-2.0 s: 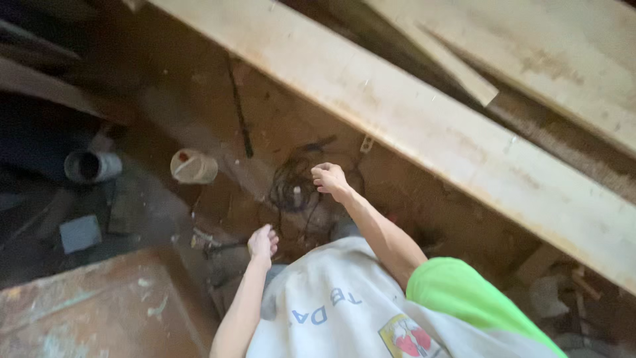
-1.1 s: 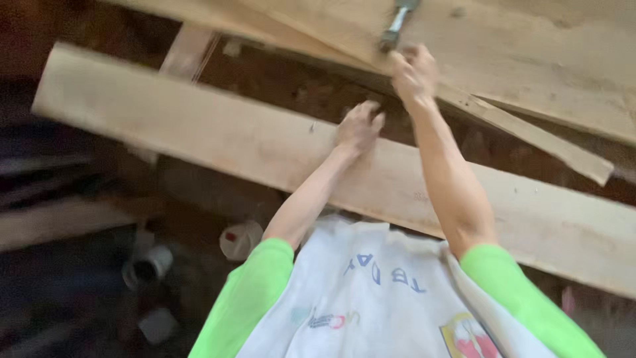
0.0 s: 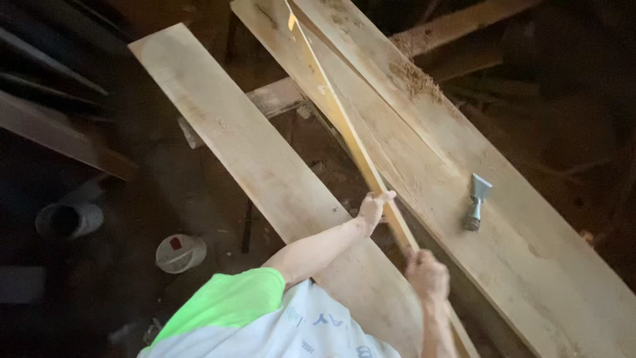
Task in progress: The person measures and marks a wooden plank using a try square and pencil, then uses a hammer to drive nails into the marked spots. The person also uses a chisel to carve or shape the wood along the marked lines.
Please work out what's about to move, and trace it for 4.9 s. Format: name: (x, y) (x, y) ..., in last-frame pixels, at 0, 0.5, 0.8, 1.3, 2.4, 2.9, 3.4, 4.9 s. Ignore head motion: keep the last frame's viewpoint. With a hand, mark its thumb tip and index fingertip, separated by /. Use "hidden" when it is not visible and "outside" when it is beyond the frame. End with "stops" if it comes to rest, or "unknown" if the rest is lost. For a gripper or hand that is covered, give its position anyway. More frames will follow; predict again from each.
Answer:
long thin wooden strip: (366, 169) (292, 150) (232, 165) (58, 66) (128, 127) (15, 25) outside outside
left hand: (389, 195)/(384, 198) (332, 199)/(326, 203) (258, 179)/(235, 172) (95, 83)/(82, 77) (169, 228)/(172, 231) (119, 186)/(118, 187) (28, 110)/(23, 113) (82, 184)/(85, 199)
right hand: (411, 252)/(417, 261) (340, 270)/(350, 274) (269, 262)/(277, 264) (154, 187)/(157, 172) (37, 139)/(55, 123) outside/(4, 73) outside (82, 153)/(80, 142)

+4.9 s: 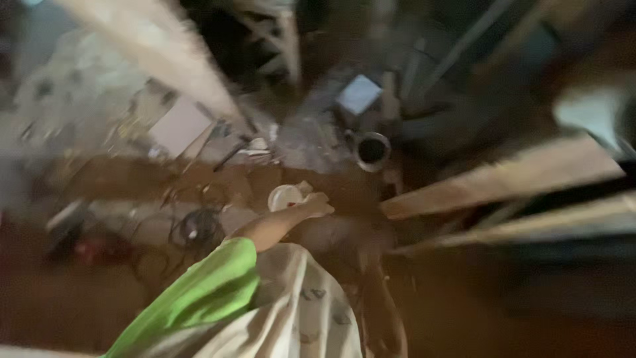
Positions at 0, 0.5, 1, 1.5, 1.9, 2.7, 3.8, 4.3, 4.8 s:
left hand: (333, 209)/(326, 198) (223, 203)/(223, 204) (180, 232)/(182, 234) (17, 302)/(11, 306) (42, 333)/outside outside outside outside outside
right hand: (357, 229)/(369, 233) (284, 197)/(293, 200) (241, 192)/(241, 190) (137, 236)/(138, 239) outside outside unknown

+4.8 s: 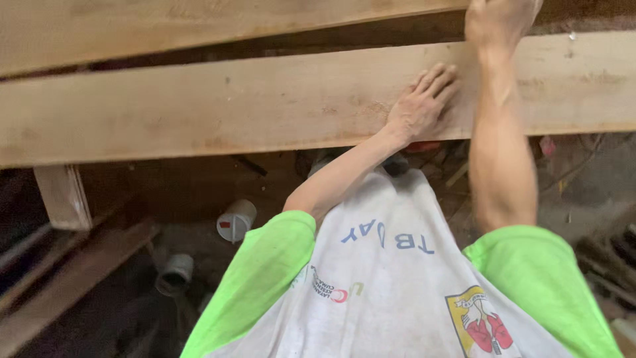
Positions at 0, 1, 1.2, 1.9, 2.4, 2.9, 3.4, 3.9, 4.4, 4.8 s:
long pale wooden plank: (338, 97) (533, 70) (506, 46) (471, 1) outside stops
left hand: (448, 115)/(456, 84) (475, 104)/(482, 72) (472, 87)/(471, 61) (466, 73)/(472, 51) (490, 161)/(499, 157) (493, 214)/(508, 207) (548, 224)/(540, 213) (593, 231)/(595, 221) outside outside
right hand: (484, 14)/outside (496, 112)/(493, 112) (490, 103)/(490, 100) (502, 97)/(492, 99) (485, 164)/(470, 170) (484, 253)/(482, 253) (500, 302)/(498, 301) (563, 316)/(560, 313) outside outside

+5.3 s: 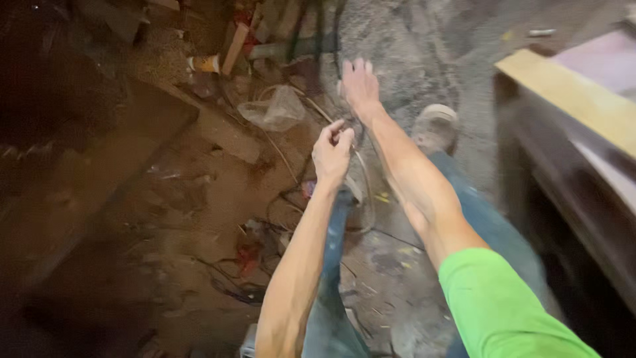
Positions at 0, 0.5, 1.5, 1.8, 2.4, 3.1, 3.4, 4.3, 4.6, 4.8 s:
try square with red handle: (278, 49) (278, 49) (326, 145) (410, 128) hidden hidden outside hidden hidden hidden
left hand: (350, 133)/(341, 124) (316, 159)/(311, 155) (322, 146)/(342, 143) (433, 223)/(382, 209) unknown
right hand: (344, 80)/(348, 63) (332, 56)/(334, 47) (396, 209)/(390, 191) (552, 310)/(582, 233) unknown

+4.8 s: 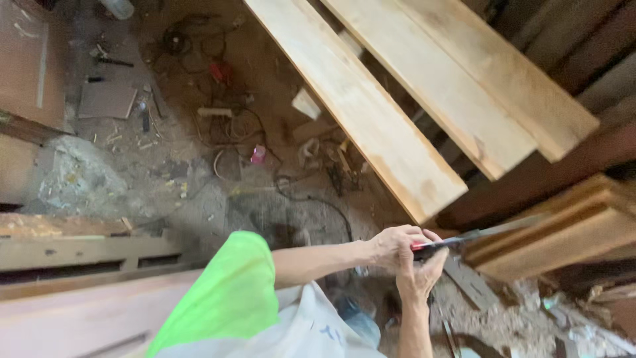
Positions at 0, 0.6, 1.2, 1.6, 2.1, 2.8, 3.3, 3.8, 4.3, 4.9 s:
long pale wooden plank: (333, 80) (333, 80) (333, 80) (304, 48) (294, 31) outside (271, 15) outside (313, 49) (313, 49)
try square with red handle: (459, 239) (327, 85) (366, 61) (366, 112) (334, 97) (345, 81) (343, 79) (371, 64) (354, 66) (403, 81)
black pencil: (437, 249) (338, 109) (358, 55) (348, 99) (323, 84) (324, 71) (330, 77) (373, 52) (341, 48) (424, 159)
left hand: (416, 260)/(429, 248) (309, 120)/(309, 122) (326, 69)/(329, 73) (351, 66)/(354, 54) (333, 56)/(334, 41) (307, 57)/(310, 52) (304, 95)/(322, 70) (315, 85)/(329, 69) (327, 82)/(332, 83) (383, 116)/(398, 92)
right hand: (402, 244)/(427, 234) (328, 138)/(326, 132) (353, 71)/(355, 83) (340, 110)/(335, 123) (312, 95)/(305, 105) (319, 82)/(320, 96) (327, 85)/(330, 97) (339, 72)/(342, 84) (328, 71)/(334, 73) (420, 156)/(422, 156)

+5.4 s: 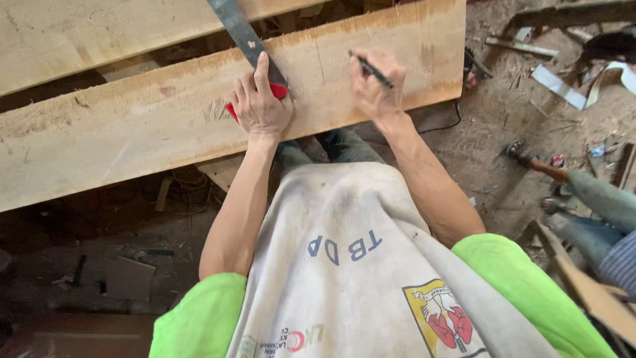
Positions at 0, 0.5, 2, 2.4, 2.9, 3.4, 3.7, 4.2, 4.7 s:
try square with red handle: (253, 50) (247, 40) (236, 26) (375, 37) (335, 71) (248, 75) (240, 61) outside outside
black pencil: (372, 70) outside (351, 53) (348, 74) (343, 111) (285, 101) (278, 87) (246, 6) (236, 10)
left hand: (278, 86)/(260, 52) (280, 92)/(264, 56) (281, 88)/(262, 58) (352, 122)/(354, 100) (343, 138)/(333, 117) (250, 152)/(213, 101) (199, 116)/(163, 83) (183, 88)/(159, 72) (181, 83)/(154, 69)
right hand: (355, 58)/(353, 57) outside (338, 67)/(334, 80) (379, 53)/(352, 64) (333, 150)/(328, 133) (267, 121)/(264, 120) (269, 97)/(262, 102) (240, 32)/(238, 39) (230, 49)/(230, 41)

